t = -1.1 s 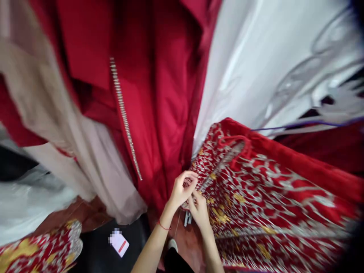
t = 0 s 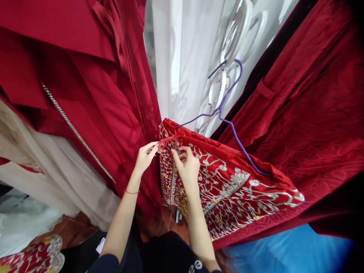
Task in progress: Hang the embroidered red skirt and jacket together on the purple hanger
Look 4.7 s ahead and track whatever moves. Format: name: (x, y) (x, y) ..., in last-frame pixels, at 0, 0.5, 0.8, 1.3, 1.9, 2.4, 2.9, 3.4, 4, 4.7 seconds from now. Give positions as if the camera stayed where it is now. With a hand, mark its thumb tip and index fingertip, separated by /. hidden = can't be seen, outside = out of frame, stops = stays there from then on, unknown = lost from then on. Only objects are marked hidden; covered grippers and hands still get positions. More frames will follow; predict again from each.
embroidered red skirt: (216, 182) (214, 184) (207, 179) (214, 181) (215, 177) (212, 182) (201, 182) (213, 178) (209, 181) (205, 179)
left hand: (161, 146)/(162, 145) (155, 131)/(155, 132) (137, 134)/(140, 133) (180, 135)/(178, 141) (173, 141)/(174, 143) (169, 145)/(167, 146) (136, 134)/(137, 135) (164, 146)/(165, 135) (170, 143)/(174, 142) (162, 136)/(164, 137)
right hand: (173, 151)/(176, 151) (195, 153)/(190, 160) (274, 178)/(248, 179) (181, 148)/(178, 149) (181, 145)/(176, 139) (177, 155)/(173, 150) (204, 161)/(203, 175) (174, 165)/(171, 156) (175, 146)/(175, 152) (169, 172)/(167, 176)

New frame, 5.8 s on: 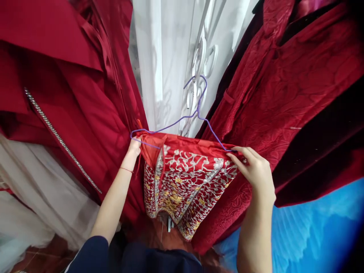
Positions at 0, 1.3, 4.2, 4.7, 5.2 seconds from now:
embroidered red skirt: (183, 178) (161, 221) outside outside outside
left hand: (146, 134)/(144, 138) (91, 203)/(95, 199) unknown
right hand: (230, 154)/(231, 150) (189, 198)/(204, 206) unknown

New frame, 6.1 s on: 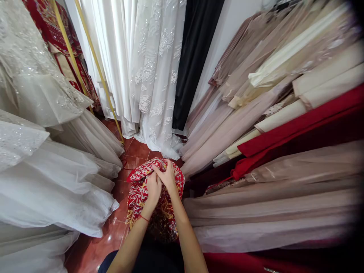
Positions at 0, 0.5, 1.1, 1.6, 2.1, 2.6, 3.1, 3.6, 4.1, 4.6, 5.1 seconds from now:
embroidered red skirt: (155, 196) (167, 200) outside hidden hidden hidden hidden hidden hidden hidden hidden
right hand: (156, 166)/(164, 160) (173, 198)/(187, 181) outside unknown

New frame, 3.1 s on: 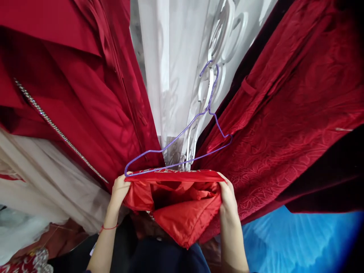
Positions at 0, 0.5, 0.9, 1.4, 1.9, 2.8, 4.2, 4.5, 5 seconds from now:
embroidered red skirt: (173, 201) (176, 186) (172, 176) (180, 191) (189, 187) (198, 183) (207, 182) (202, 183) (195, 178)
purple wire hanger: (208, 112) (208, 112) (208, 112) (207, 111) (199, 109) (199, 108) (202, 107) (206, 107) (208, 105)
left hand: (131, 180)/(134, 177) (140, 161)/(140, 164) (144, 149)/(140, 147) (159, 156)/(151, 149) (151, 146)/(151, 141) (159, 146)/(156, 141) (175, 139)/(166, 132) (179, 138)/(167, 140) (172, 130)/(161, 139)

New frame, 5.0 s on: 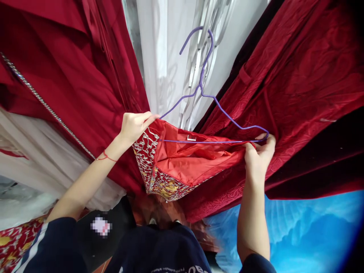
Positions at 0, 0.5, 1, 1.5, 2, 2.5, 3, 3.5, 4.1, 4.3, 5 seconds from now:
embroidered red skirt: (179, 161) (171, 166) (181, 162) (185, 160) (193, 164) (185, 166) (184, 163) (178, 168) (174, 169) (173, 163) (174, 168)
purple wire hanger: (200, 91) (195, 95) (194, 94) (193, 92) (192, 91) (191, 92) (193, 94) stops
left hand: (159, 114)/(150, 124) (168, 118)/(156, 120) (161, 121)/(164, 115) (162, 120)/(164, 113) (163, 121)/(165, 115) (160, 122)/(163, 115) (157, 122)/(163, 114) (149, 115)/(152, 115) (150, 119)/(151, 117) (155, 140)/(155, 120) (171, 142)/(176, 145)
right hand: (244, 144)/(260, 139) (239, 144)/(250, 137) (247, 138)/(249, 135) (261, 135)/(260, 135) (269, 112)/(276, 126) (262, 128)/(263, 126) (268, 111)/(264, 102) (241, 136)/(234, 123) (182, 133)/(180, 131) (175, 128)/(177, 125) (176, 132)/(177, 132)

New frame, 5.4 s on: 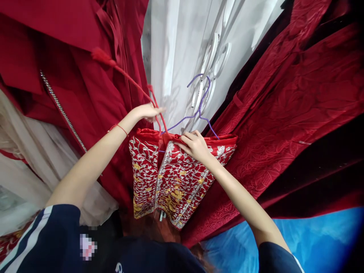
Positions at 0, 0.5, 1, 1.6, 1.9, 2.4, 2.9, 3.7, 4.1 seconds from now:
embroidered red skirt: (175, 174) (174, 175) (185, 167) (183, 168) (182, 169) (181, 168) (179, 164) stops
right hand: (176, 144)/(179, 143) (174, 139)/(176, 138) (157, 173)/(160, 176) (157, 173)/(155, 179) (156, 174)/(155, 180) (159, 178)/(157, 184) (151, 180)/(151, 189) (155, 174)/(150, 181) (156, 165)/(151, 169)

